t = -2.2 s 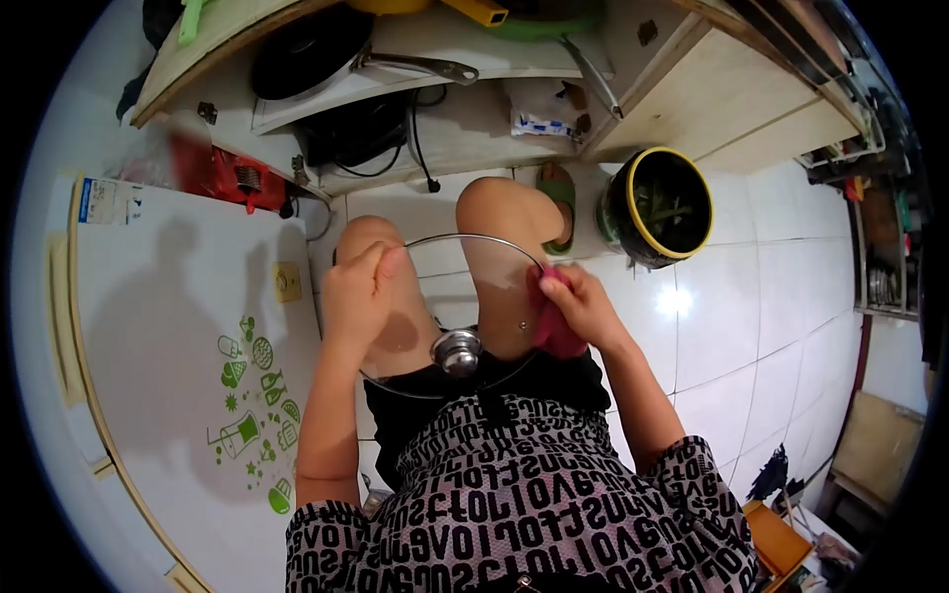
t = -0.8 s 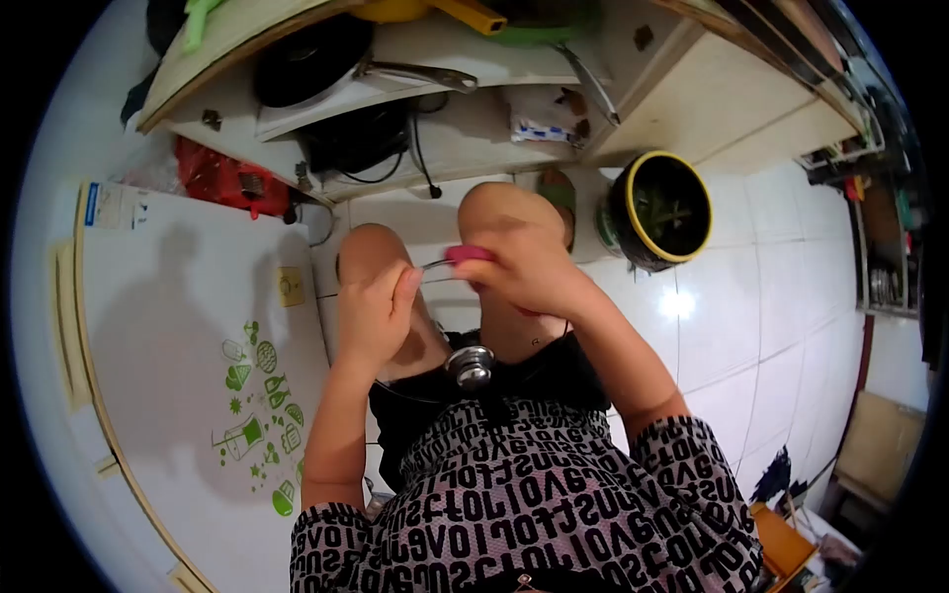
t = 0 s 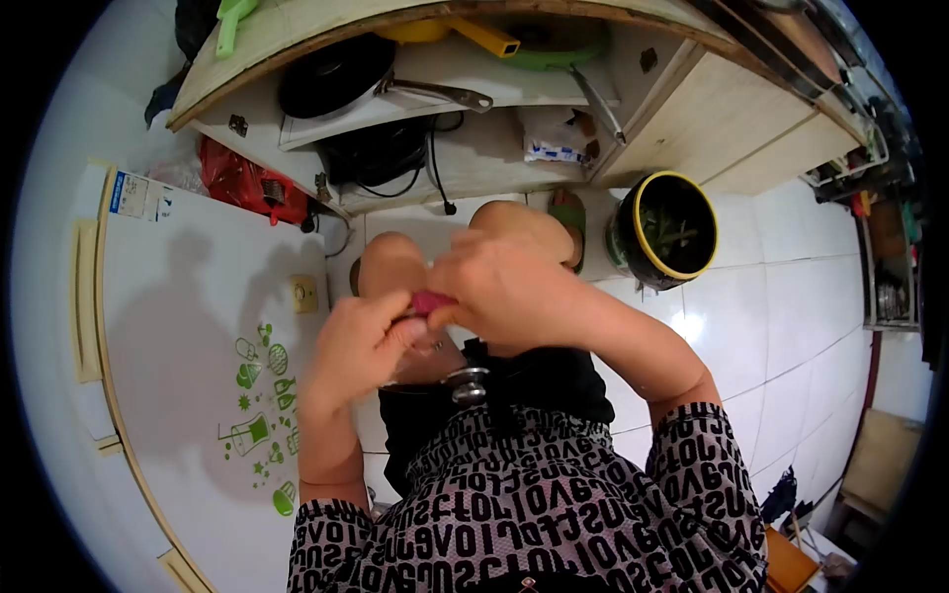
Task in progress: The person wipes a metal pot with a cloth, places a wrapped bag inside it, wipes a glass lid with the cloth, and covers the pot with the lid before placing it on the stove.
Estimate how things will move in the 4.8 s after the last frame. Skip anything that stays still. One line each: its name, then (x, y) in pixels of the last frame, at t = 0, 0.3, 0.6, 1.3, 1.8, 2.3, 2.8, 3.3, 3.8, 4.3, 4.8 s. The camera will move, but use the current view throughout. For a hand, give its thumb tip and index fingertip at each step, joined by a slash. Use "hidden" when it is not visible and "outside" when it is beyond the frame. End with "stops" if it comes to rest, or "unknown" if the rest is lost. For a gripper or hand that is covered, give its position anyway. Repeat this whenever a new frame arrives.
glass lid with metal knob: (467, 353) (445, 336) (458, 328) (454, 324) (484, 324) (486, 306) (460, 326) (488, 318) (473, 306) (476, 311) (486, 295)
pink cloth: (432, 304) (546, 324) (547, 305) (552, 326) (475, 259) (579, 303) (554, 331) (506, 270) (568, 328) (518, 249) (585, 301)
left hand: (429, 318)/(417, 322) (390, 284)/(391, 301) (401, 265)/(403, 290) (371, 286)/(377, 307) (441, 268)/(431, 281) (467, 232)/(450, 247) (406, 252)/(406, 276) (472, 267)/(457, 283) (458, 221)/(450, 236) (460, 231)/(447, 240) (421, 210)/(424, 233)
right hand: (439, 315)/(452, 291) (524, 300)/(517, 295) (515, 275)/(515, 280) (534, 291)/(533, 304) (461, 284)/(466, 265) (565, 259)/(561, 274) (536, 304)/(537, 307) (509, 290)/(522, 264) (559, 305)/(565, 313) (500, 257)/(517, 249) (585, 267)/(576, 271)

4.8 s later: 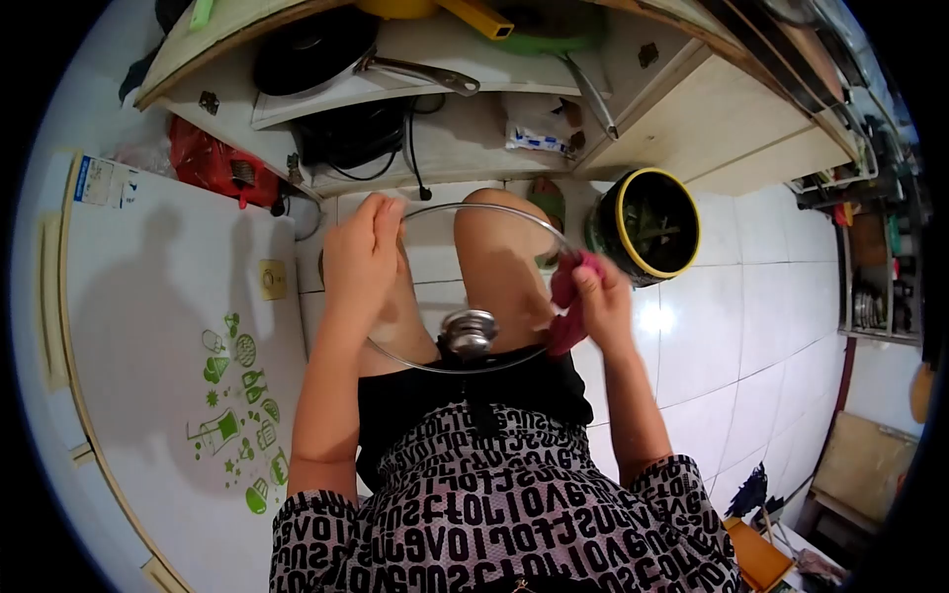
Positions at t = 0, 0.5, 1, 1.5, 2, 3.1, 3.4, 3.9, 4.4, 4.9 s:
glass lid with metal knob: (466, 294) (439, 328) (447, 312) (445, 310) (435, 322) (401, 345) (361, 268) (493, 252) (365, 231) (418, 154)
pink cloth: (569, 302) (504, 259) (514, 242) (559, 334) (431, 270) (408, 326) (506, 299) (430, 210) (636, 238) outside
left hand: (399, 201)/(400, 225) (415, 251)/(404, 263) (428, 222)/(414, 232) (422, 204)/(411, 227) (390, 221)/(387, 238) (319, 301)/(377, 307) (233, 280)/(291, 249) (329, 248)/(380, 240) (249, 277)/(273, 261) (238, 182)/(284, 162)
right hand: (572, 266)/(561, 270) (481, 274)/(493, 257) (494, 244)/(513, 234) (550, 303)/(555, 302) (415, 305)/(406, 280) (418, 293)/(396, 284) (518, 258)/(513, 245) (492, 212)/(445, 189) (651, 205)/(636, 164) (628, 6)/outside

